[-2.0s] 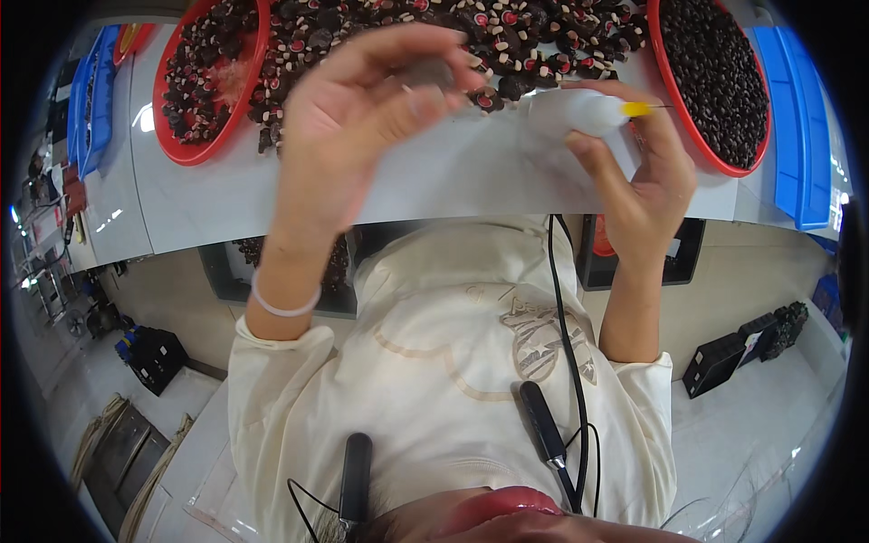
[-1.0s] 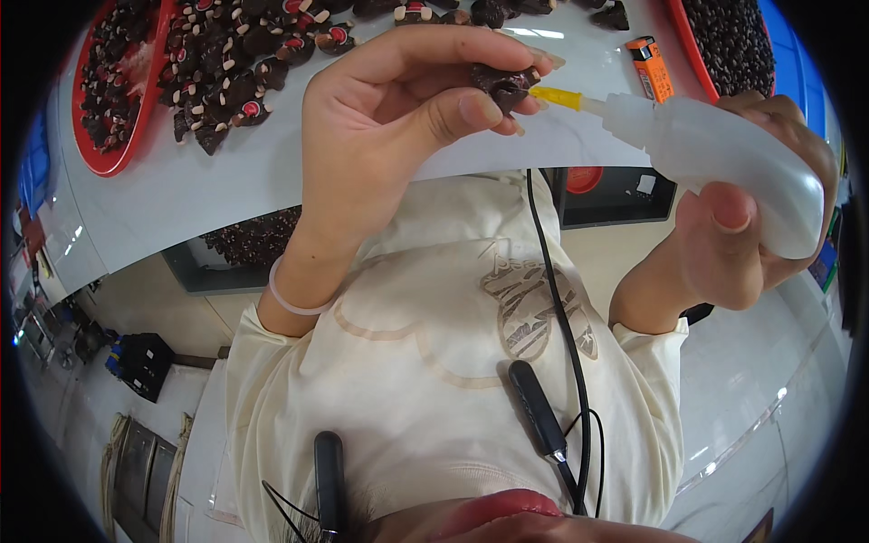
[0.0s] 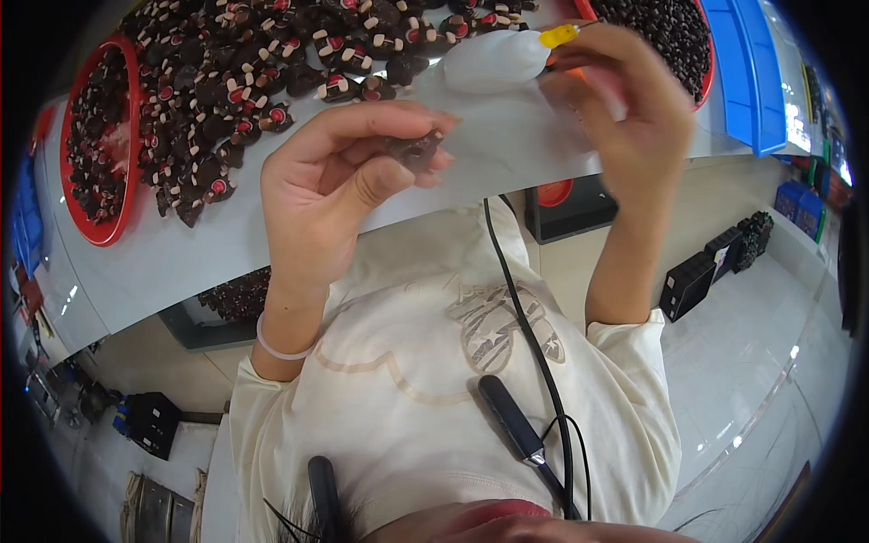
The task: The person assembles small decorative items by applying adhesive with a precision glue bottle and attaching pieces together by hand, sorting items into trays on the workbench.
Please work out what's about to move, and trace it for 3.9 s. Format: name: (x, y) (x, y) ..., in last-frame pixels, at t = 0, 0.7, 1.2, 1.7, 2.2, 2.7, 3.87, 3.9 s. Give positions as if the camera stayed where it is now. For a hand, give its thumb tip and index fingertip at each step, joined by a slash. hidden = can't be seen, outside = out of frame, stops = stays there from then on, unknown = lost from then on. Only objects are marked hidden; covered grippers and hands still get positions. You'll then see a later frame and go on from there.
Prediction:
small dark brown figurine: (414, 149) (427, 152) (445, 173) (355, 183) hidden hidden hidden hidden
tiny dark brown plastic piece: hidden (698, 68) (460, 181) hidden hidden hidden hidden hidden
left hand: (412, 167)/(411, 116) (425, 169)/(424, 113) (430, 178)/(437, 142) (327, 169)/(310, 139) (162, 135)/(154, 97) (199, 106)/(189, 60) (387, 253)/(388, 231) (387, 241)/(387, 221)
right hand: (571, 69)/(583, 25) (699, 81)/(699, 57) (468, 180)/(490, 172) (478, 236)/(540, 149) (516, 164)/(550, 131) (521, 158)/(540, 143) (510, 187)/(520, 181) (508, 188)/(517, 183)

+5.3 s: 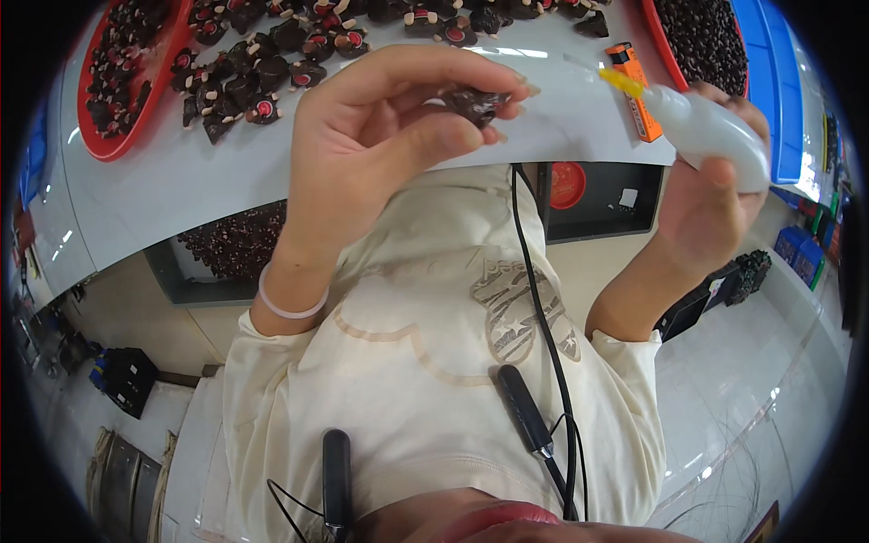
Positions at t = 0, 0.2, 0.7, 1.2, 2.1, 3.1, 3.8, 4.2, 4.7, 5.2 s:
white glue bottle with yellow needle tip: (706, 133) (701, 134) (675, 120) (718, 151) (568, 31) stops
small dark brown figurine: (474, 105) (468, 88) (474, 94) (479, 99) (485, 119) (495, 127) hidden hidden hidden hidden
left hand: (478, 140)/(486, 68) (492, 120)/(487, 50) (482, 120)/(476, 69) (482, 121)/(479, 75) (479, 131)/(485, 95) (485, 148)/(490, 98) (128, 68)/(121, 39) (159, 14)/outside unknown
right hand: (717, 161)/(719, 90) (746, 182)/(732, 90) (719, 192)/(732, 82) (739, 208)/(765, 115) (702, 56)/(704, 36) (489, 156)/(529, 124) (516, 200)/(544, 156) (507, 163)/(534, 155) (549, 150)/(575, 152) (617, 131)/(631, 141)

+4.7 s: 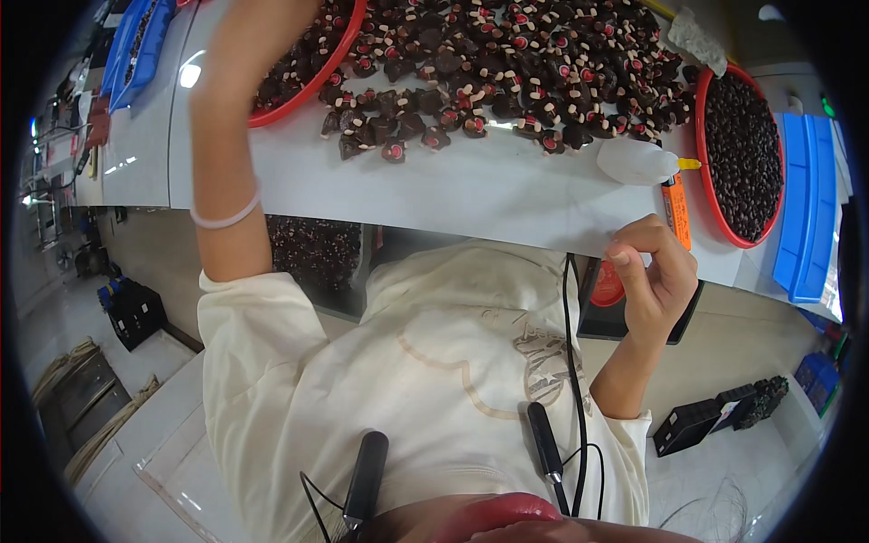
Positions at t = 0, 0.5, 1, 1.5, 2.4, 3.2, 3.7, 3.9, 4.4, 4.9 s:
white glue bottle with yellow needle tip: (637, 162) (637, 162) (643, 172) (688, 231) (689, 241) (632, 166) stops
small dark brown figurine: hidden hidden (526, 124) (572, 180) (579, 186) (573, 189) (576, 194) (577, 193) (581, 203) (574, 231)
left hand: outside outside (506, 128)/(530, 88) (571, 195)/(583, 157) (577, 198)/(587, 162) (570, 202)/(572, 166) (574, 201)/(576, 170) (574, 203)/(579, 171) (577, 210)/(586, 176) (567, 237)/(578, 206)
right hand: (605, 244)/(622, 249) (656, 239)/(665, 249) (638, 178)/(662, 140) (672, 264)/(717, 203) (673, 272)/(723, 221) (625, 189)/(654, 154) (739, 169)/(744, 155) (760, 182)/(766, 169) (640, 244)/(654, 216) (571, 233)/(616, 226)

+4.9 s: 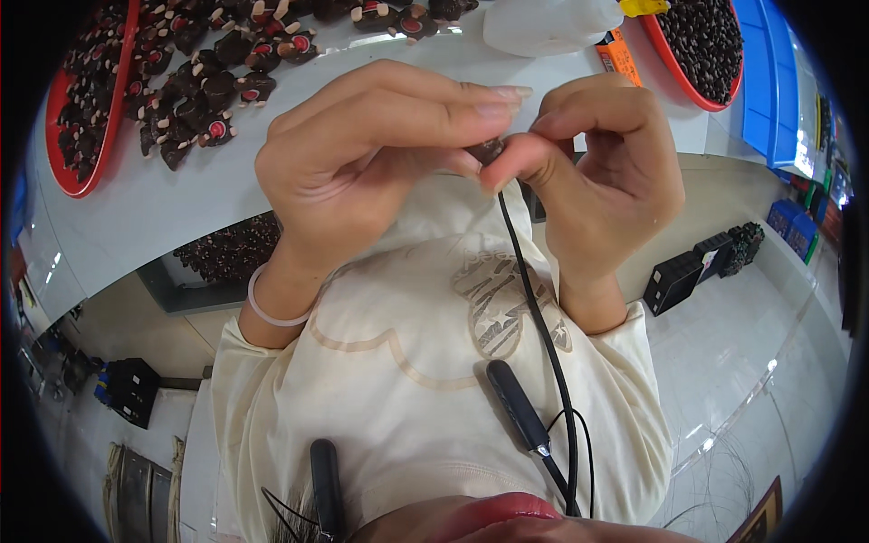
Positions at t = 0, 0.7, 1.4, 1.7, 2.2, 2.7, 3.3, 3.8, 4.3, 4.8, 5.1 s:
white glue bottle with yellow needle tip: (547, 23) (547, 23) (547, 23) (547, 23) (547, 23) (656, 90) (702, 120) (717, 112) (718, 144) (686, 131) (677, 131)
small dark brown figurine: hidden hidden hidden hidden outside (442, 85) (471, 79) (169, 99) (158, 91) (143, 81) (144, 113)
right hand: (485, 148)/(551, 120) (495, 180)/(510, 134) (537, 145)/(556, 138) (563, 134)/(580, 135) (588, 69)/(628, 43) (677, 111)/(657, 37) (743, 168)/(726, 63) (738, 157)/(709, 76) (724, 161)/(702, 95) (694, 150)/(676, 89) (691, 148)/(669, 89)

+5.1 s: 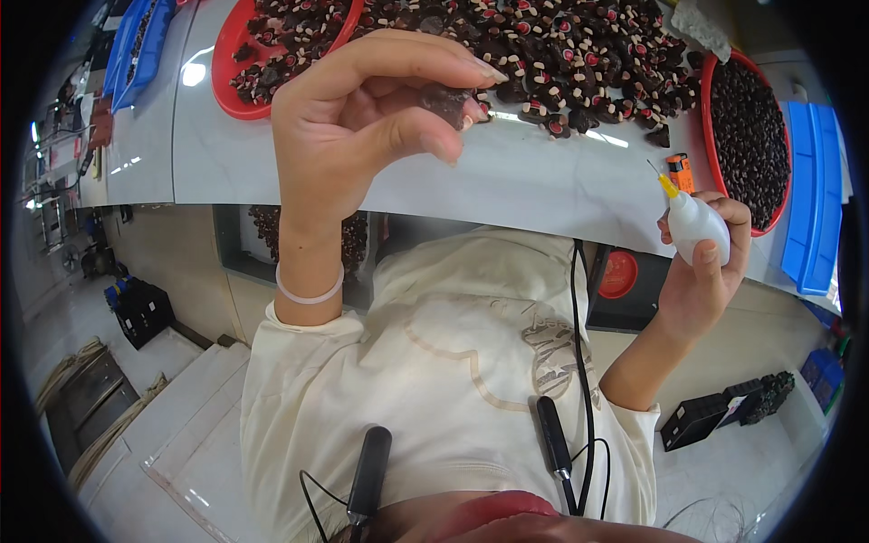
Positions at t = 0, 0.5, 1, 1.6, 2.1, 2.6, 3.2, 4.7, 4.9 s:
white glue bottle with yellow needle tip: (697, 227) (695, 229) (704, 232) (722, 230) (711, 212) (694, 219) (659, 172) (619, 153) (619, 153)
small dark brown figurine: hidden hidden (415, 13) (574, 170) (577, 178) (581, 182) (583, 183) (586, 199) (587, 200)
left hand: (451, 166)/(464, 70) outside (446, 23)/(441, 3) (576, 198)/(586, 168) (578, 198)/(583, 156) (578, 193)/(585, 161) (580, 197)/(579, 161) (589, 213)/(597, 185) (590, 213)/(598, 188)
right hand: (711, 246)/(710, 207) (709, 243)/(706, 208) (714, 244)/(714, 211) (741, 257)/(736, 197) (737, 230)/(740, 178) (693, 258)/(731, 201) (655, 191)/(687, 158) (752, 143)/(754, 125) (772, 150)/(774, 133)

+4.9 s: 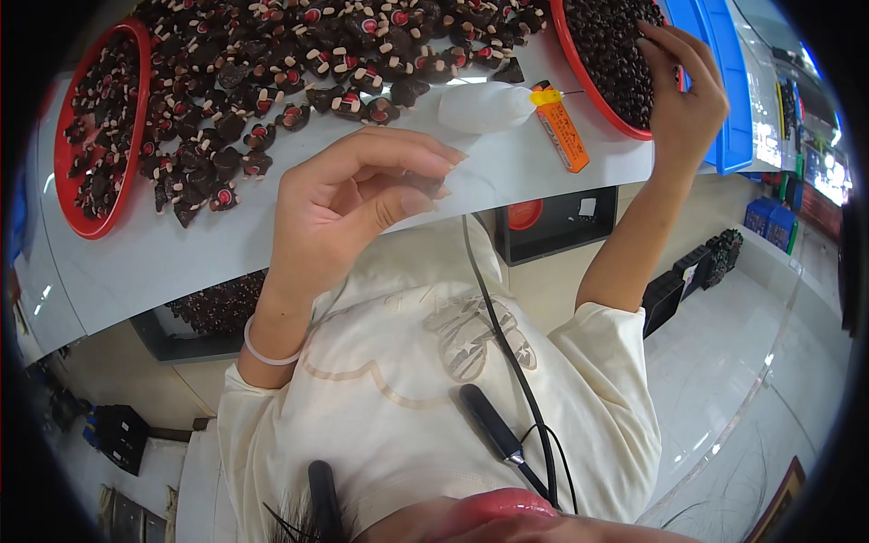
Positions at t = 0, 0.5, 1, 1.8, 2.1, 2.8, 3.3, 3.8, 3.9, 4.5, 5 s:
small dark brown figurine: (422, 183) (424, 188) (421, 200) (418, 217) (425, 220) hidden hidden hidden hidden hidden hidden
tiny dark brown plastic piece: (639, 33) (568, 156) hidden hidden hidden hidden hidden hidden hidden hidden hidden
left hand: (429, 199)/(432, 163) (419, 207)/(431, 156) (409, 206)/(427, 175) (401, 208)/(421, 196) (404, 210)/(425, 200) (112, 123)/(89, 100) (124, 99)/(126, 62) (107, 84)/(121, 47) (172, 64)/(188, 31) (176, 53)/(180, 31) (121, 177)/(123, 148)
right hand: (651, 42)/(650, 24) (574, 152)/(577, 132) (447, 215)/(460, 212) (451, 232)/(464, 229) (456, 219)/(477, 214) (432, 239)/(455, 227) (439, 240)/(454, 229) (471, 227)/(492, 219) (474, 224)/(495, 216) (499, 185)/(517, 181) (508, 146)/(527, 141)

